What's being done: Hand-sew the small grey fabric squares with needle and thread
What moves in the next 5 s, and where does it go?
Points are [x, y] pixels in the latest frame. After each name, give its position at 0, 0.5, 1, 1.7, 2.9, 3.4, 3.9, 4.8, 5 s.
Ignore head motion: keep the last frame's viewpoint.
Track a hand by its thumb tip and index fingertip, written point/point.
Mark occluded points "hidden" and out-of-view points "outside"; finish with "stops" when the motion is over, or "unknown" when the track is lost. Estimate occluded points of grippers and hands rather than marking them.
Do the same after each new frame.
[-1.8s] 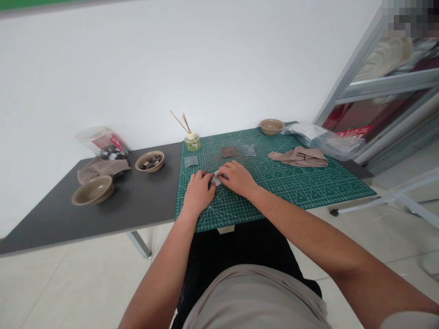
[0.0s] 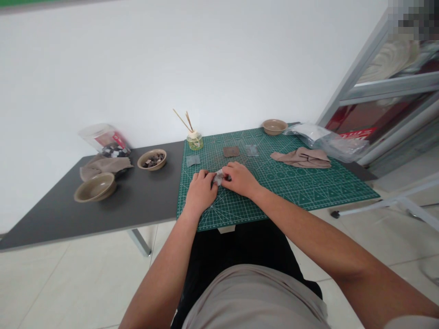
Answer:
small grey square: [218, 177] [218, 178] [218, 177] [223, 176] [223, 175] [208, 154] [206, 161] [215, 155] [215, 155]
small dark stick-shaped piece: [227, 177] [227, 178] [226, 178] [215, 181] [201, 177] [204, 179] [205, 179] [199, 178] [199, 179]
left hand: [215, 182]/[216, 176] [216, 182]/[217, 176] [216, 182]/[218, 175] [218, 184]/[217, 180] [207, 180]/[207, 175] [207, 182]/[210, 177] [208, 184]/[212, 178] [203, 181]/[206, 178] [204, 182]/[207, 179]
right hand: [222, 179]/[226, 180] [221, 181]/[225, 182] [221, 183]/[223, 184] [223, 180]/[220, 169] [225, 177]/[228, 178] [211, 159]/[208, 158] [202, 166]/[207, 156] [191, 168]/[188, 159] [191, 166]/[191, 161]

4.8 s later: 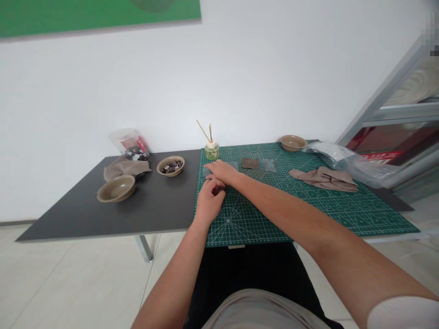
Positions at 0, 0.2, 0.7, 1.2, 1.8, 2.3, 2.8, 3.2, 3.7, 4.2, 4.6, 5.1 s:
small grey square: [207, 170] [207, 170] [234, 170] [244, 186] [243, 188] [241, 188] [235, 189] [238, 188] [238, 188] [239, 188] stops
small dark stick-shaped piece: [217, 189] [217, 190] [218, 188] [223, 187] [229, 192] [230, 188] stops
left hand: [221, 193]/[225, 190] [221, 193]/[225, 190] [223, 191]/[223, 187] [227, 192]/[226, 185] [232, 194]/[234, 192] [238, 192]/[236, 192] [235, 191]/[231, 195] [237, 190]/[234, 191] stops
right hand: [207, 177]/[205, 168] [207, 174]/[207, 170] [238, 164]/[237, 162] [245, 188]/[245, 186] [246, 189]/[242, 187] [244, 191]/[233, 183] [242, 196]/[229, 184] stops

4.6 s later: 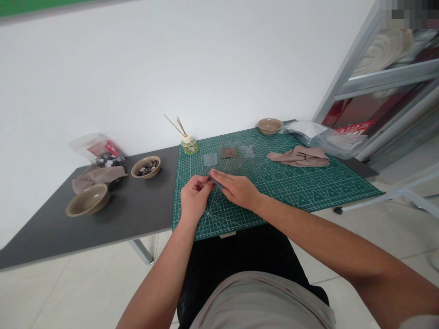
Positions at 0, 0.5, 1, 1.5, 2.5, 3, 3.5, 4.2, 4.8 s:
small grey square: [215, 181] [215, 184] [216, 182] [218, 177] [215, 185] [216, 183] [215, 183] [220, 173] [215, 177]
left hand: [212, 182]/[210, 182] [211, 184]/[210, 185] [212, 181]/[208, 181] [212, 180]/[205, 176] [213, 182]/[211, 186] [213, 182]/[211, 185] [212, 182]/[210, 185] [210, 177]/[206, 176] [211, 178]/[208, 172]
right hand: [222, 186]/[207, 174] [221, 189]/[206, 176] [222, 188]/[207, 174] [224, 184]/[211, 170] [221, 190]/[206, 179] [222, 188]/[207, 175] [222, 188]/[206, 177] [225, 179]/[211, 169] [213, 178]/[206, 174]

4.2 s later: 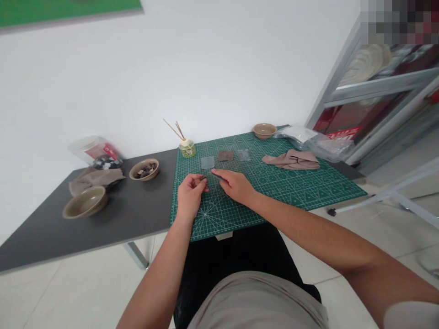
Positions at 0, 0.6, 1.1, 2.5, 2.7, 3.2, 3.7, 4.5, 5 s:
right hand: [222, 181]/[209, 172] [210, 180]/[203, 177] [210, 182]/[209, 180] [210, 182]/[213, 183] [211, 183]/[210, 183] [210, 183]/[211, 183] [211, 183]/[212, 183] [213, 178]/[215, 177] [211, 181]/[212, 180]

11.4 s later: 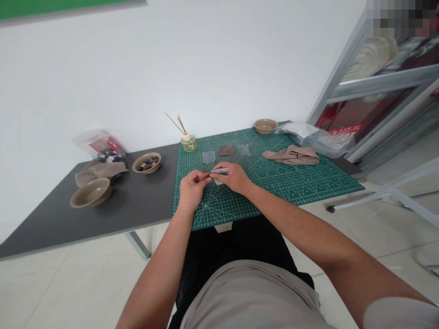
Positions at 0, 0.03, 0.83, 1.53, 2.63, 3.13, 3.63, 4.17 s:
small dark stick-shaped piece: [206, 175] [206, 175] [202, 170] [208, 174] [231, 178] stops
left hand: [211, 179]/[207, 179] [211, 179]/[207, 179] [207, 172]/[205, 167] [211, 176]/[210, 174] [220, 184]/[220, 180] stops
right hand: [211, 175]/[212, 175] [211, 175]/[212, 175] [216, 171]/[217, 164] [219, 171]/[219, 169] [225, 182]/[221, 178] [224, 182]/[222, 178] [224, 181]/[222, 181] [223, 184]/[223, 184]

